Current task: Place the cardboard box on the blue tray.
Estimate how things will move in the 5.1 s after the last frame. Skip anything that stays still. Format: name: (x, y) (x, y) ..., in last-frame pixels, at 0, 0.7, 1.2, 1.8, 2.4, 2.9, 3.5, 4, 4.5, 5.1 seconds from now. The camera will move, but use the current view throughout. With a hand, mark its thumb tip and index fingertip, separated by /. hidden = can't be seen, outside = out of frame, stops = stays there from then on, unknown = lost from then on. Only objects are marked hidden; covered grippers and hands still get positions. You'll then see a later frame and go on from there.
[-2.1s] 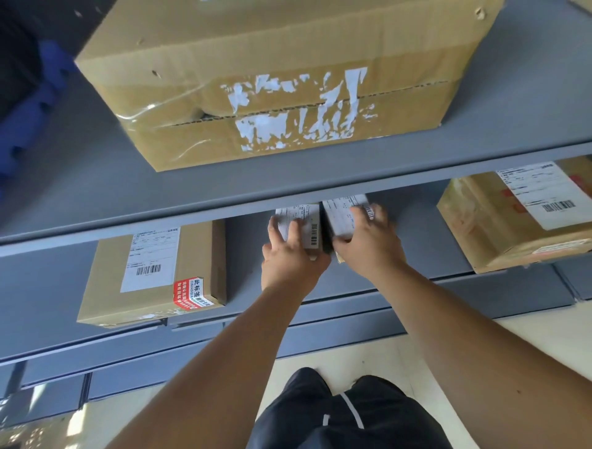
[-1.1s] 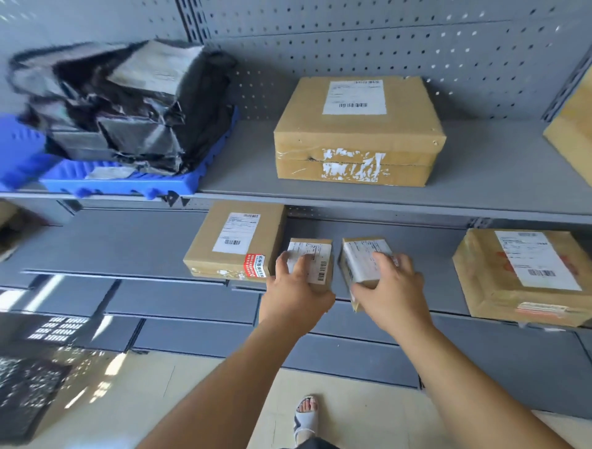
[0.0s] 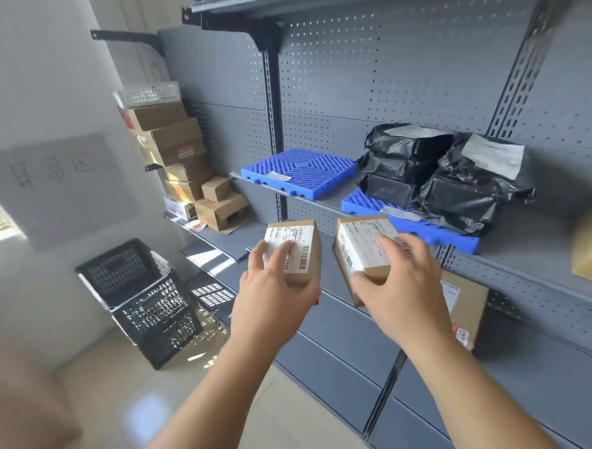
small cardboard box with white label: (293, 251) (255, 188) (265, 144) (296, 156) (296, 151) (279, 151) (279, 151) hidden hidden hidden
small cardboard box with white label: (368, 252) (293, 170) (306, 139) (309, 145) (301, 145) (302, 150) (302, 150) hidden hidden hidden
left hand: (316, 281)/(294, 239) (262, 193)/(248, 165) (269, 141)/(261, 123) (278, 139)/(281, 134) (276, 142)/(277, 129) (284, 141)/(288, 129) (374, 180)/(384, 157) (551, 298)/(587, 269) outside unknown
right hand: (358, 273)/(380, 236) (283, 186)/(301, 164) (297, 151)/(313, 134) (298, 149)/(318, 140) (288, 147)/(309, 138) (296, 141)/(318, 132) (387, 178)/(427, 162) (581, 314)/outside outside unknown

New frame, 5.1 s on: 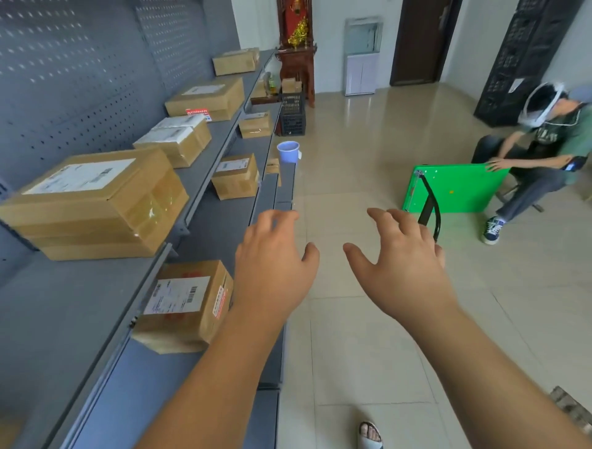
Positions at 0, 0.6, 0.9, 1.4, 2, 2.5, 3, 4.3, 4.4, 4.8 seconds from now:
small white-topped cardboard box: (169, 146) (169, 146) (169, 146) (169, 146) (169, 146) (168, 142) (161, 149) (220, 144) (231, 154) (323, 257)
small white-topped cardboard box: (187, 131) (187, 131) (187, 131) (187, 131) (187, 131) (184, 133) (182, 136) (206, 128) (212, 134) (269, 201)
left hand: (311, 240)/(296, 212) (326, 147)/(314, 133) (306, 126)/(296, 115) (268, 96)/(260, 85) (205, 102)/(188, 95) (186, 122)/(166, 125) (189, 132)/(161, 131) (246, 119)/(223, 111) (256, 124)/(233, 119) (334, 197)/(330, 207)
right hand: (348, 243)/(372, 210) (363, 142)/(374, 127) (333, 122)/(342, 111) (285, 99)/(290, 90) (222, 96)/(215, 88) (190, 115)/(179, 110) (193, 125)/(185, 118) (238, 110)/(211, 102) (246, 114)/(215, 106) (316, 169)/(274, 171)

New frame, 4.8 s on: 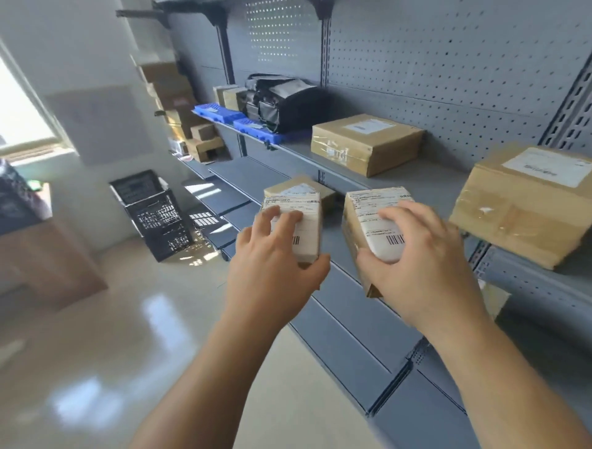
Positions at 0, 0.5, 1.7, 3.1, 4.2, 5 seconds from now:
small white-topped cardboard box: (293, 225) (177, 234) (104, 159) (113, 107) (195, 71) (218, 77)
small white-topped cardboard box: (377, 231) (244, 223) (148, 151) (143, 106) (230, 81) (247, 88)
left hand: (327, 253)/(301, 211) (197, 243)/(177, 220) (118, 155)/(102, 146) (117, 102)/(110, 97) (187, 72)/(187, 62) (207, 74)/(212, 65)
right hand: (366, 249)/(382, 211) (220, 228)/(230, 201) (129, 144)/(136, 134) (125, 98)/(132, 92) (196, 70)/(205, 61) (211, 70)/(223, 65)

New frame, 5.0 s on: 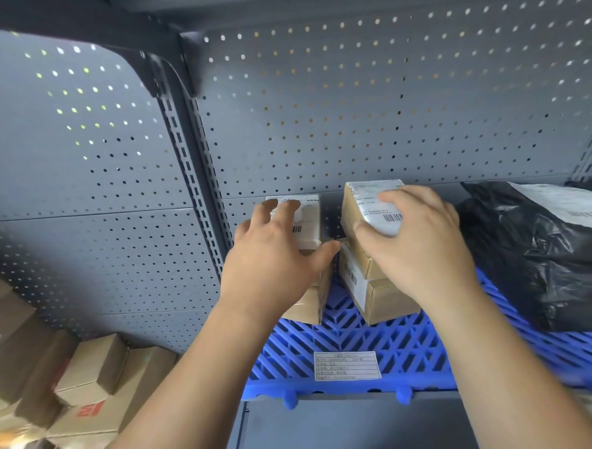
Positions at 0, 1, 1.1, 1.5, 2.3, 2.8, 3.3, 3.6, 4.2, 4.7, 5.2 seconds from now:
small white-topped cardboard box: (296, 225) (294, 236) (293, 236) (288, 239) (302, 242) (302, 240) (303, 237) (302, 238) (297, 238) stops
small white-topped cardboard box: (376, 220) (384, 231) (387, 232) (387, 235) (375, 235) (373, 234) (375, 233) (373, 234) (368, 233) stops
left hand: (337, 241)/(296, 199) (263, 194)/(263, 184) (248, 200)/(256, 189) (237, 228)/(278, 224) (268, 246)/(299, 239) (252, 233)/(276, 274) (255, 234)/(280, 269) (257, 234)/(281, 254) (261, 249)/(278, 237) (288, 301)/(279, 275) (395, 372)/(376, 329)
right hand: (360, 221)/(380, 193) (435, 184)/(409, 186) (450, 186)/(418, 181) (458, 216)/(404, 212) (433, 234)/(390, 225) (402, 232)/(392, 212) (399, 232)/(390, 213) (396, 236)/(386, 214) (426, 247)/(425, 206) (435, 286)/(433, 239) (490, 373)/(510, 307)

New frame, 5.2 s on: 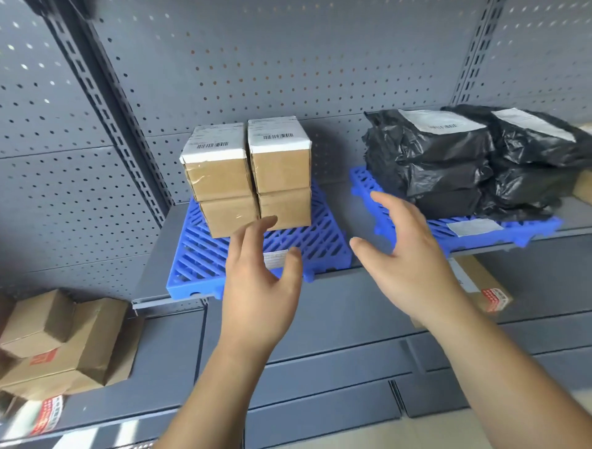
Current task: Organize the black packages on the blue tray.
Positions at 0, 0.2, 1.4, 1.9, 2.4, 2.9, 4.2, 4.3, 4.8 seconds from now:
stack of black plastic packages: (474, 164) (474, 164) (474, 164) (470, 167) (454, 167) (447, 167) (463, 163) stops
left hand: (291, 249)/(277, 220) (325, 269)/(314, 237) (488, 205)/(474, 179) (458, 171)/(411, 140) (430, 203)/(413, 154) (428, 205)/(408, 157) (432, 175)/(419, 139) (434, 174)/(421, 137) (429, 135)/(414, 119)
right hand: (355, 239)/(371, 192) (395, 259)/(411, 215) outside (552, 190)/outside (521, 193)/(554, 131) (510, 196)/(543, 129) (561, 152)/(538, 136) (575, 137)/(554, 117) (544, 131)/(525, 119)

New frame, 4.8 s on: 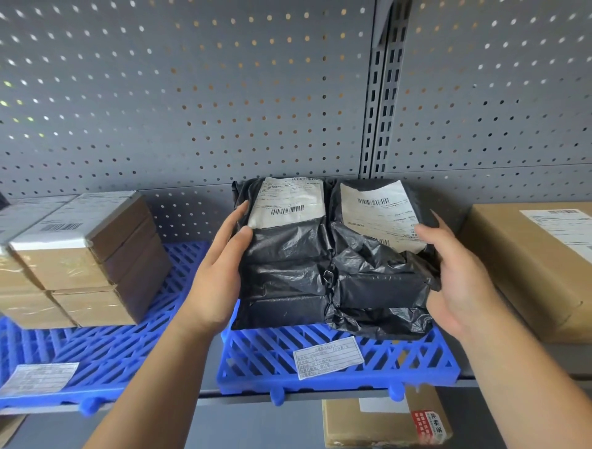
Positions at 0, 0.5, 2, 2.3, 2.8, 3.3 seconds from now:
left hand: (248, 228)/(250, 202) (227, 215)/(249, 201) (246, 339)/(235, 303) (299, 411)/(302, 369) (305, 424)/(308, 377) (304, 441)/(306, 382)
right hand: (413, 231)/(402, 207) (403, 234)/(391, 221) (457, 332)/(461, 307) (387, 394)/(375, 358) (349, 423)/(347, 378) (356, 431)/(357, 374)

